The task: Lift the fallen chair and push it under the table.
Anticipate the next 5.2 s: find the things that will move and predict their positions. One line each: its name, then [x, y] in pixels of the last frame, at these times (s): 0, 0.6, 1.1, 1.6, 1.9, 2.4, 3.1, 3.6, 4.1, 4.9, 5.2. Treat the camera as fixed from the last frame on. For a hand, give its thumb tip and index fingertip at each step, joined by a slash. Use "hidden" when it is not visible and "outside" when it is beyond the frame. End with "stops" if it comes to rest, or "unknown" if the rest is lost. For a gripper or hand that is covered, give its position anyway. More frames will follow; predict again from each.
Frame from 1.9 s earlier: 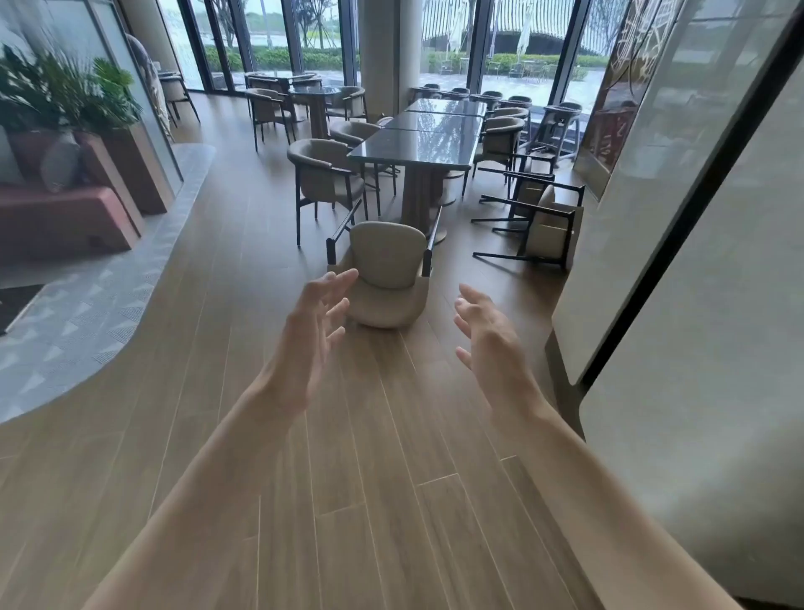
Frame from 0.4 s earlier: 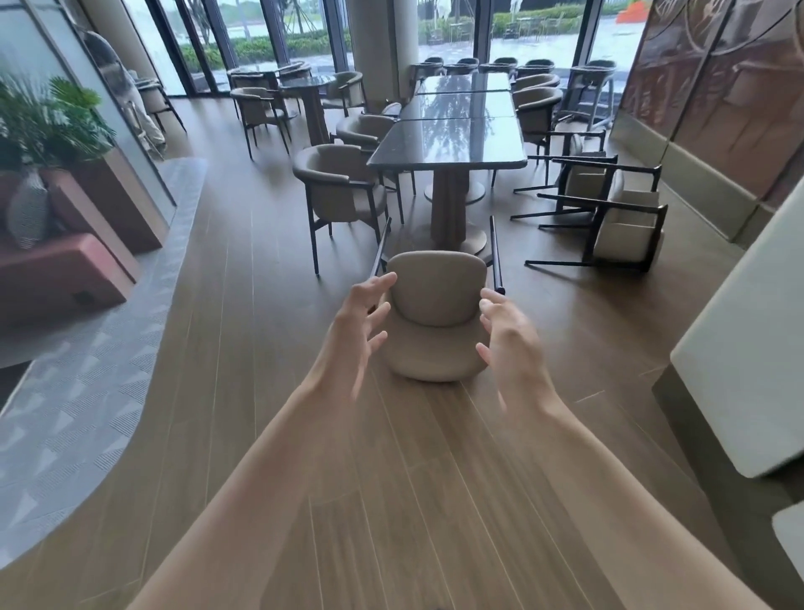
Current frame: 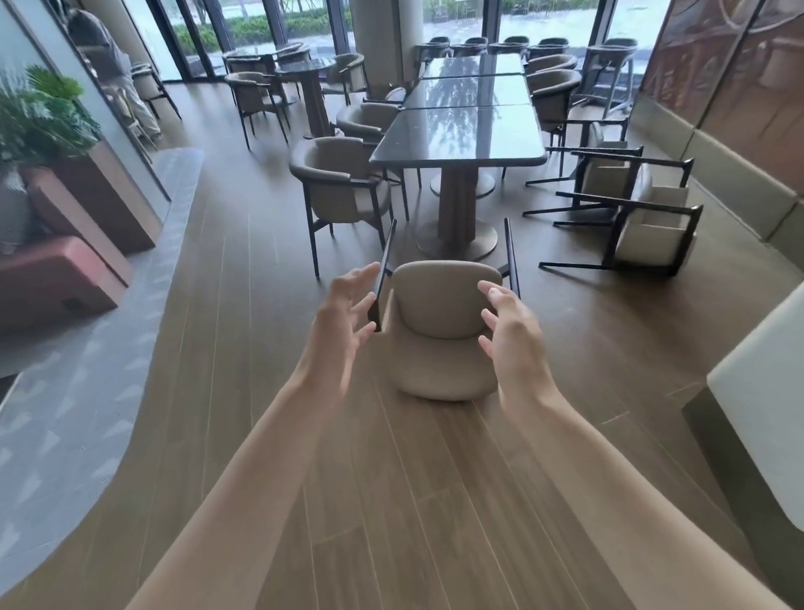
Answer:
beige armchair with black frame: [445, 323] [445, 323] [445, 323] [445, 323] [445, 323] [445, 323] [445, 341] [445, 339] [445, 342] [437, 272] [436, 263]
left hand: [364, 273]/[388, 259] [383, 179]/[401, 177] [415, 169]/[427, 170] [416, 236]/[426, 234] [422, 287]/[431, 285] [423, 361]/[427, 363] [424, 378]/[419, 387] [427, 377]/[425, 382] [433, 370]/[432, 377] [424, 292]/[419, 308] [424, 282]/[421, 294]
right hand: [494, 290]/[476, 278] [457, 194]/[448, 187] [476, 193]/[467, 185] [473, 248]/[467, 243] [460, 301]/[455, 296] [448, 371]/[448, 372] [452, 384]/[457, 393] [452, 382]/[458, 395] [461, 373]/[468, 387] [456, 302]/[485, 307] [452, 308]/[443, 285]

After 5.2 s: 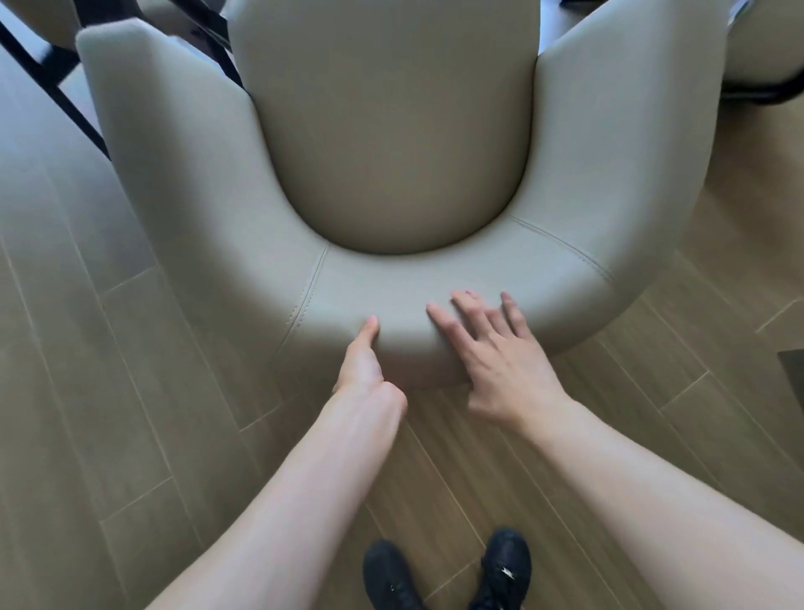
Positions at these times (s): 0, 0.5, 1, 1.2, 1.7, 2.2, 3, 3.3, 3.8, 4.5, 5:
beige armchair with black frame: [392, 189] [390, 125] [386, 47] [383, 49] [379, 56] [401, 58] [398, 34] [399, 31] [400, 7] outside outside
left hand: [381, 307]/[377, 337] [350, 147]/[313, 176] [368, 159]/[362, 65] [344, 162]/[362, 62] [332, 151]/[367, 73] [312, 128]/[355, 44] [319, 50]/outside [320, 42]/outside [342, 13]/outside outside outside
right hand: [479, 373]/[438, 299] [471, 272]/[444, 208] [439, 131]/[431, 70] [437, 137]/[424, 65] [456, 133]/[434, 78] [437, 124]/[420, 66] [439, 55]/outside [449, 48]/outside [470, 17]/outside outside outside

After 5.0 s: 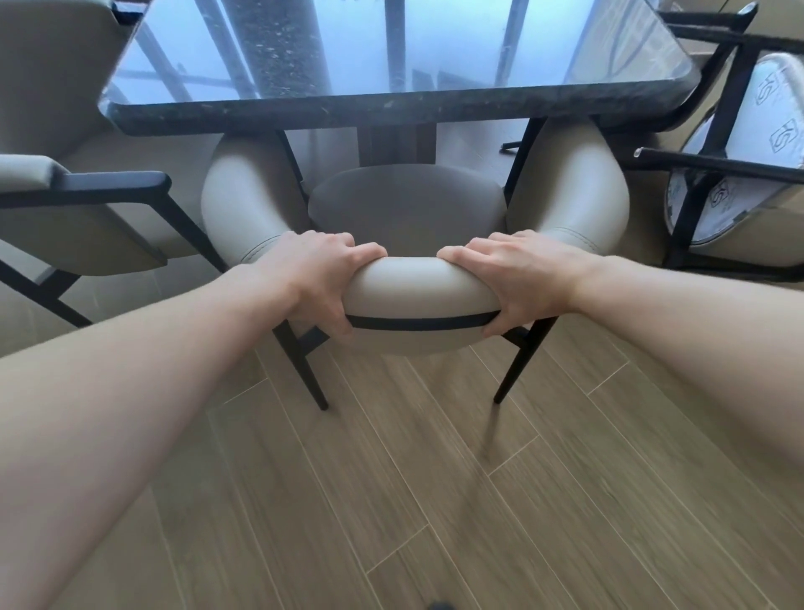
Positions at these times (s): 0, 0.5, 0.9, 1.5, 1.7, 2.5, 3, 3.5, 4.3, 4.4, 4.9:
beige armchair with black frame: [410, 239] [411, 215] [415, 206] [417, 217] [417, 217] [417, 217] [417, 217] [417, 217] hidden hidden hidden
left hand: [350, 334]/[381, 261] [359, 289]/[386, 220] [367, 271]/[392, 203] [396, 194]/[385, 159] [310, 172]/[315, 134] unknown
right hand: [480, 335]/[443, 258] [484, 294]/[456, 225] [489, 277]/[479, 208] [426, 233]/[458, 178] [412, 167]/[445, 124] unknown

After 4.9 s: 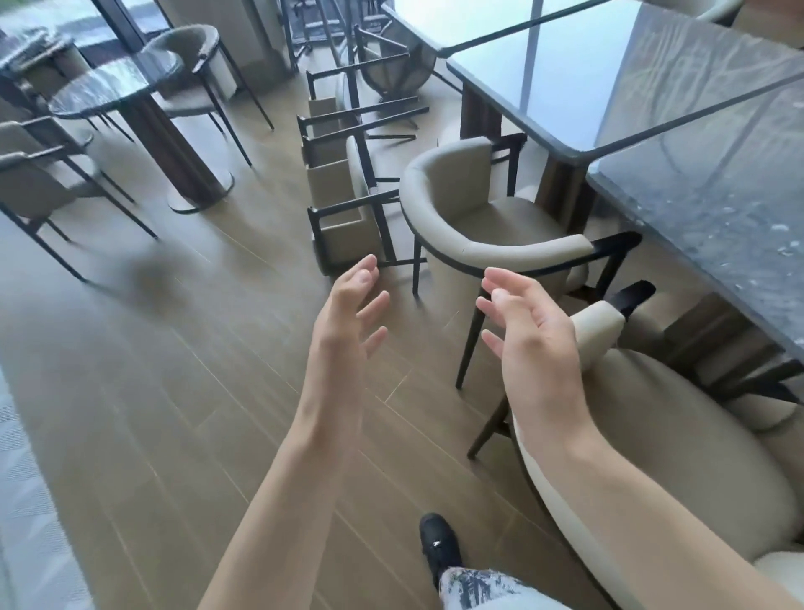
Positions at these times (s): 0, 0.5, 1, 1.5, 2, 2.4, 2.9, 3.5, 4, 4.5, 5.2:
left hand: [367, 282]/[383, 250] [243, 142]/[271, 138] [182, 60]/[210, 61] [159, 16]/[183, 17] outside outside outside outside [156, 13]/[167, 13] [209, 25]/[216, 24] [244, 67]/[256, 72]
right hand: [503, 294]/[481, 268] [345, 159]/[345, 147] [263, 89]/[269, 82] [211, 32]/[217, 28] [220, 10]/[229, 6] [223, 7]/[234, 3] [202, 1]/outside [145, 11]/[162, 8] [136, 13]/[152, 12] [180, 15]/[196, 18] [231, 69]/[246, 73]

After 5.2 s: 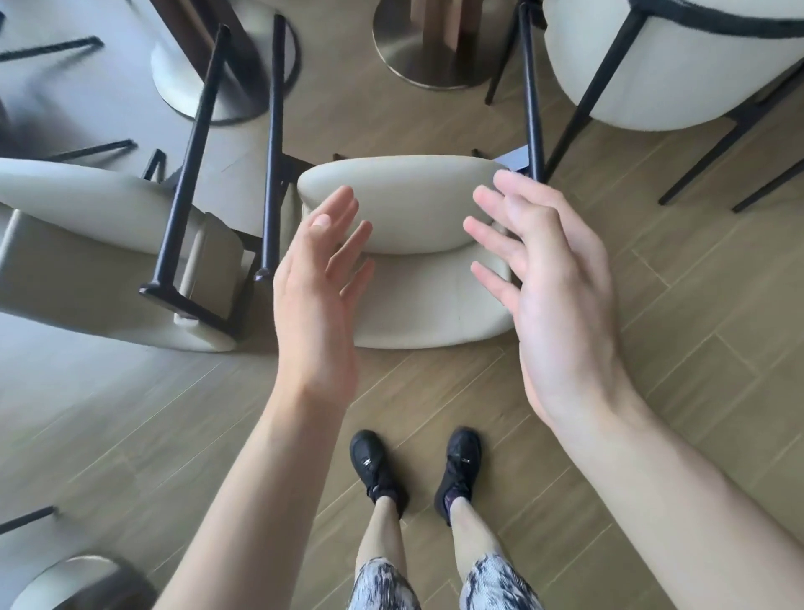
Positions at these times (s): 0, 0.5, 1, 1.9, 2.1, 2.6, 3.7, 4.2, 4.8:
beige armchair with black frame: [408, 239] [408, 239] [408, 239] [406, 251] [404, 251] [406, 268] [392, 167] [392, 153] [391, 118]
left hand: [328, 222]/[352, 187] [372, 283]/[384, 262] [381, 331]/[388, 321] [380, 325]/[376, 330] [380, 326]/[378, 332] [384, 349]/[381, 355] [368, 278]/[360, 298] [364, 262]/[356, 282] [404, 224]/[378, 176]
right hand: [522, 206]/[491, 170] [439, 269]/[429, 248] [427, 328]/[420, 324] [433, 328]/[442, 327] [433, 329]/[442, 328] [446, 346]/[455, 348] [471, 271]/[525, 275] [510, 297]/[480, 245] [495, 207]/[465, 162]

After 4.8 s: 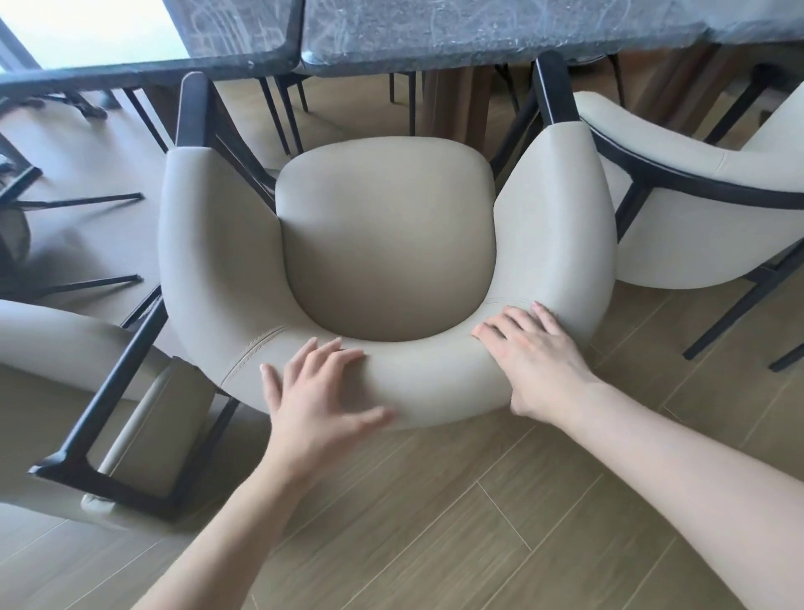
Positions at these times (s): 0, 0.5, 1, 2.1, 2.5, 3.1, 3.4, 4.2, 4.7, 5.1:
beige armchair with black frame: [387, 270] [383, 233] [378, 220] [372, 214] [375, 212] [383, 168] [383, 163] [383, 149] [387, 152] [389, 161]
left hand: [391, 406]/[362, 340] [354, 349]/[366, 276] [340, 323]/[354, 265] [338, 311]/[360, 250] [330, 309]/[352, 242] [340, 247]/[360, 175] [344, 233]/[349, 182] [344, 211]/[351, 171] [354, 216]/[363, 175] [350, 218]/[365, 170]
right hand: [514, 381]/[473, 323] [463, 351]/[455, 257] [463, 314]/[455, 262] [464, 290]/[453, 239] [452, 295]/[436, 237] [439, 234]/[433, 184] [439, 229]/[427, 184] [437, 209]/[421, 170] [445, 211]/[436, 170] [444, 207]/[439, 168]

